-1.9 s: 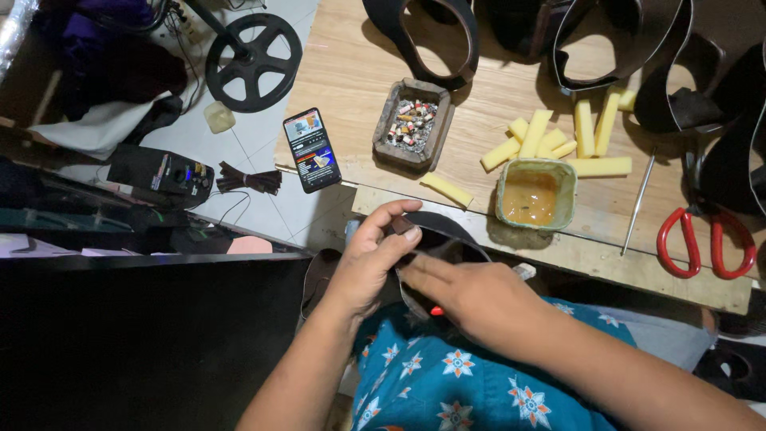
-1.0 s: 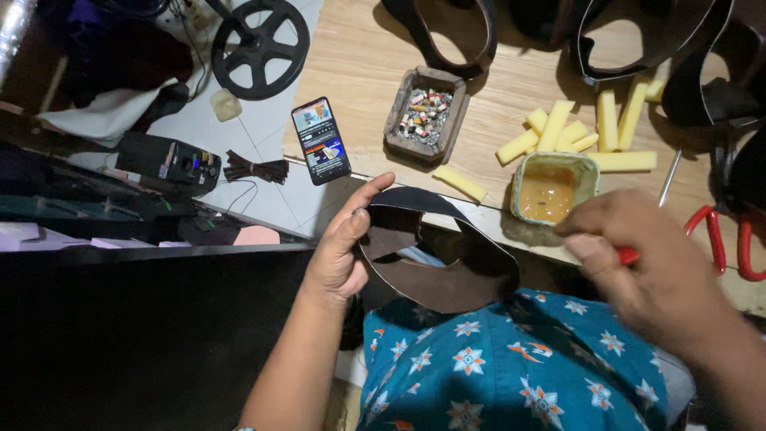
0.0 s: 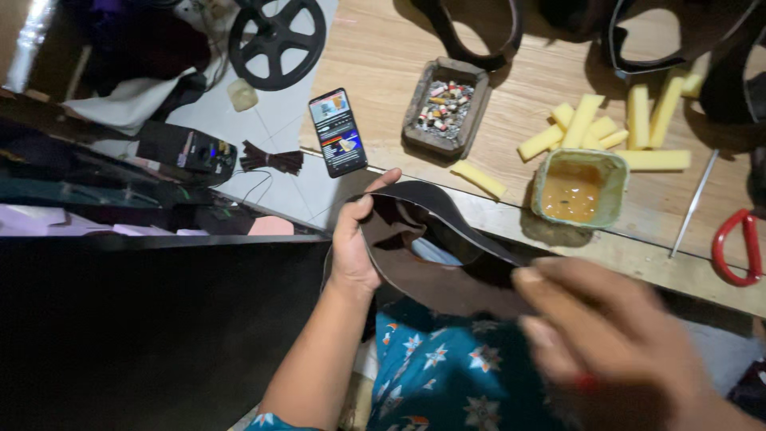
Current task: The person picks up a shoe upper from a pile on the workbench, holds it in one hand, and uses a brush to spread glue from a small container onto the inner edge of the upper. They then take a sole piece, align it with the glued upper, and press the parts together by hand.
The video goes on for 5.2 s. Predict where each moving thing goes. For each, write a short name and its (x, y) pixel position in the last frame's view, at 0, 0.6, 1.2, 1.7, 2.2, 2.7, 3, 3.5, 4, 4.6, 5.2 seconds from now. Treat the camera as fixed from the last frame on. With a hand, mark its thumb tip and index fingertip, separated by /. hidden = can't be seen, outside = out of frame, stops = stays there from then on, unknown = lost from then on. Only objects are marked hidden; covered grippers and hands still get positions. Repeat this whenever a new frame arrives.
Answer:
dark brown leather shoe upper: (443, 251) (434, 242) (460, 263) (466, 261) (458, 259) (465, 263) (456, 251) (470, 258) (446, 250) (470, 259) (461, 254)
glue brush with red and cream handle: (582, 378) (608, 199) (522, 261) (536, 260) (597, 197) (521, 254) (520, 268) (513, 279) (582, 199) (505, 272) (523, 268)
left hand: (367, 198)/(399, 173) (387, 200)/(396, 179) (439, 221)/(449, 198) (445, 242)/(451, 210) (429, 235)/(431, 208) (446, 232)/(452, 206) (426, 226)/(431, 199) (459, 265)/(462, 214) (414, 234)/(415, 197) (448, 259)/(457, 207) (434, 230)/(446, 204)
right hand: (537, 335)/(533, 286) (595, 208)/(602, 193) (519, 284)/(513, 264) (540, 254)/(543, 249) (585, 201)/(589, 189) (517, 273)/(513, 256) (514, 279)/(519, 265) (512, 291)/(516, 274) (570, 207)/(578, 191) (508, 294)/(508, 280) (513, 277)/(521, 264)

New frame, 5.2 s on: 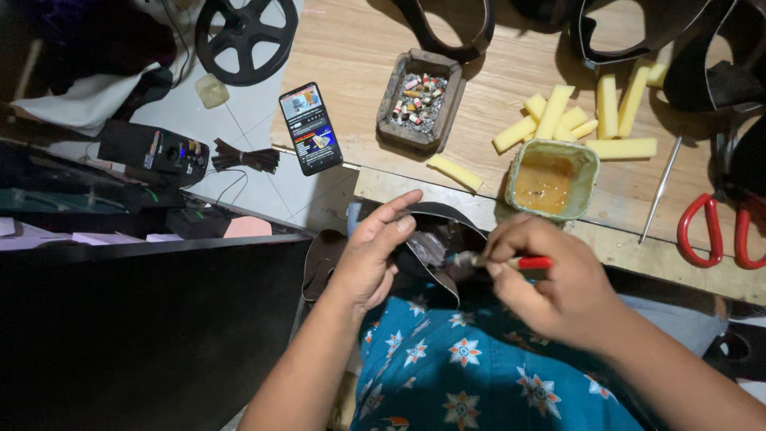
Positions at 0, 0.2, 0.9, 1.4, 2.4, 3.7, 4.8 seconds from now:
dark brown leather shoe upper: (438, 249) (431, 257) (435, 257) (433, 249) (444, 244) (441, 250) (424, 241)
glue brush with red and cream handle: (498, 261) (461, 249) (479, 274) (576, 190) (512, 261) (680, 237) (470, 227)
left hand: (410, 226)/(422, 199) (418, 224)/(428, 199) (415, 218)/(427, 214) (396, 218)/(408, 196) (412, 222)/(420, 194) (390, 227)/(413, 204) (381, 205)/(406, 201)
right hand: (489, 270)/(496, 257) (459, 265)/(463, 250) (472, 286)/(474, 267) (564, 201)/(575, 190) (496, 270)/(504, 255) (700, 240)/(720, 256) (477, 280)/(468, 253)

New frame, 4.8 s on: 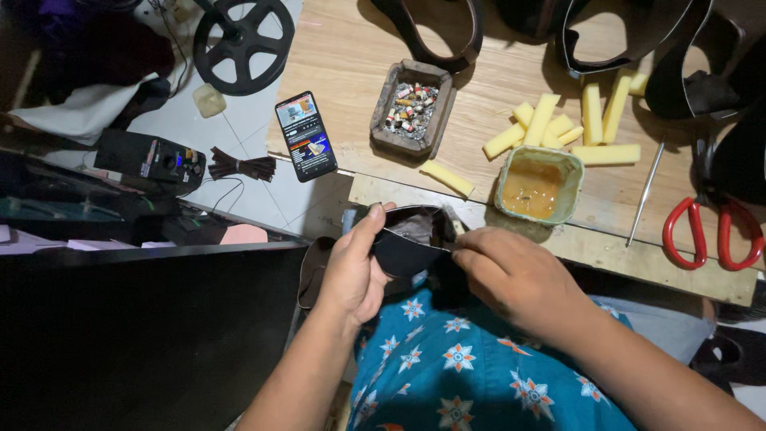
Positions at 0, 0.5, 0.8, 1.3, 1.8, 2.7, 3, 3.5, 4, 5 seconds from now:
dark brown leather shoe upper: (416, 247) (419, 250) (426, 250) (439, 251) (448, 264) (441, 256) (441, 254) (442, 255) (436, 244) (452, 263)
glue brush with red and cream handle: (461, 232) (480, 255) (473, 262) (467, 281) (516, 280) (476, 270) (591, 204) (615, 189) (448, 242) (550, 190)
left hand: (374, 211)/(399, 207) (374, 218)/(397, 209) (384, 245)/(404, 205) (405, 275)/(422, 216) (411, 278)/(429, 219) (410, 263)/(424, 211) (386, 249)/(404, 205) (371, 232)/(397, 207) (389, 236)/(410, 200) (370, 231)/(402, 220)
right hand: (469, 284)/(458, 257) (473, 279)/(473, 257) (469, 283)/(473, 262) (460, 301)/(461, 280) (506, 283)/(516, 268) (481, 284)/(487, 269) (579, 216)/(584, 209) (601, 207)/(609, 189) (452, 240)/(440, 231) (540, 193)/(549, 181)

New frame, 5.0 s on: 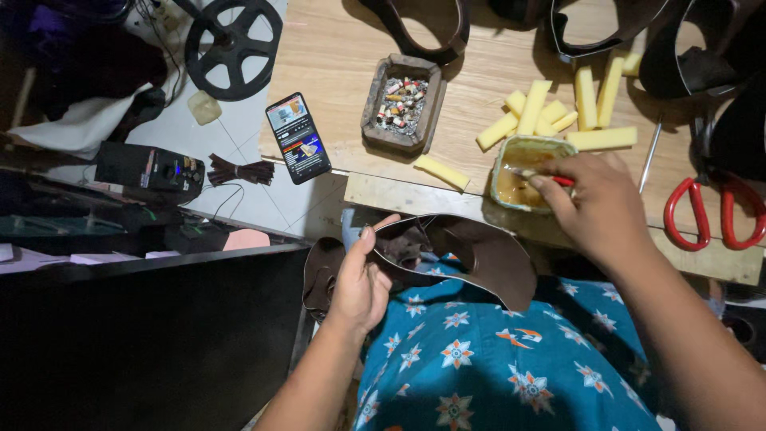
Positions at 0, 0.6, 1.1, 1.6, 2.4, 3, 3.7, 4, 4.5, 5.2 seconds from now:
dark brown leather shoe upper: (450, 257) (444, 255) (435, 248) (432, 240) (424, 248) (434, 263) (436, 249) (452, 246) (445, 248) (450, 241)
glue brush with red and cream handle: (546, 178) (496, 228) (437, 239) (437, 233) (450, 235) (493, 198) (578, 165) (523, 212) (489, 214) (492, 228)
left hand: (365, 230)/(398, 217) (371, 223)/(400, 207) (391, 229)/(414, 206) (400, 241)/(403, 206) (410, 248)/(397, 212) (403, 250)/(404, 221) (350, 210)/(383, 187) (374, 207)/(395, 180) (389, 209)/(387, 171) (399, 208)/(402, 172)
right hand: (536, 182)/(545, 169) (525, 235)/(516, 231) (448, 233)/(455, 238) (447, 232)/(454, 236) (443, 244)/(457, 239) (513, 213)/(513, 213) (571, 170)/(577, 163) (545, 228)/(532, 209) (509, 215)/(502, 206) (501, 239)/(505, 224)

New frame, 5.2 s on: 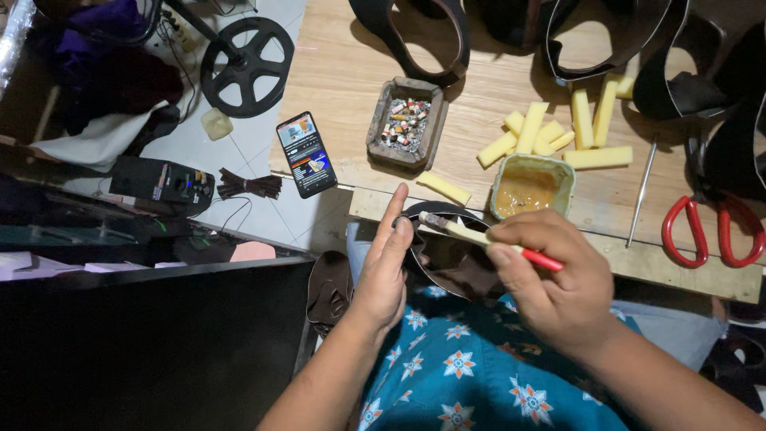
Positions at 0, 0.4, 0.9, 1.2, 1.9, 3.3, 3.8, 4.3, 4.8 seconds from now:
dark brown leather shoe upper: (452, 254) (450, 252) (448, 254) (448, 257) (436, 264) (435, 257) (431, 264) (440, 266) (439, 266)
glue brush with red and cream handle: (491, 242) (500, 258) (492, 258) (476, 261) (478, 273) (453, 276) (452, 259) (446, 273) (445, 268)
left hand: (403, 222)/(406, 187) (389, 218)/(399, 187) (397, 225)/(409, 192) (405, 241)/(424, 198) (372, 240)/(404, 207) (392, 255)/(414, 213) (378, 243)/(401, 211) (370, 241)/(401, 220) (367, 234)/(402, 213)
right hand: (499, 252)/(503, 238) (509, 265)/(511, 255) (497, 267)/(502, 258) (489, 265)/(489, 250) (509, 255)/(490, 258) (460, 284)/(458, 272) (463, 269)/(463, 254) (461, 274)/(452, 268) (462, 280)/(457, 265)

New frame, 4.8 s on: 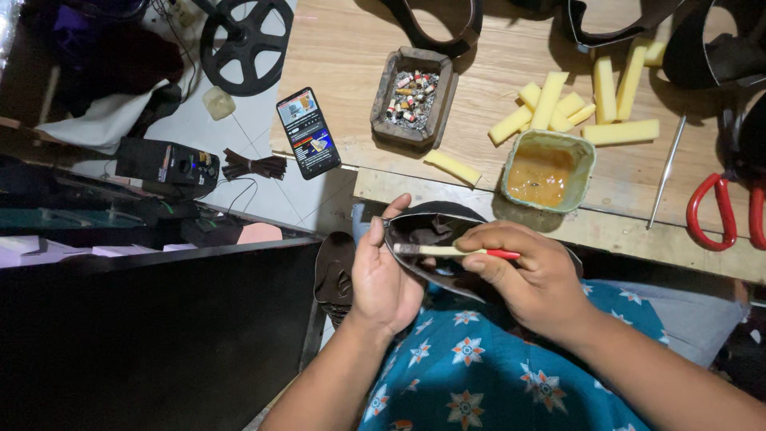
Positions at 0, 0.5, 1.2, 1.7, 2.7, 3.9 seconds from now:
dark brown leather shoe upper: (448, 249) (449, 246) (481, 260) (484, 247) (457, 246) (473, 240)
glue brush with red and cream handle: (455, 251) (481, 253) (457, 252) (457, 239) (443, 268) (614, 254)
left hand: (373, 216)/(409, 194) (377, 212)/(412, 194) (386, 219)/(421, 195) (400, 223)/(428, 196) (409, 234)/(446, 216) (339, 198)/(393, 164)
right hand: (473, 264)/(468, 249) (502, 249)/(491, 244) (473, 270)/(467, 253) (468, 271)/(471, 248) (474, 312)/(465, 293) (570, 254)/(587, 220)

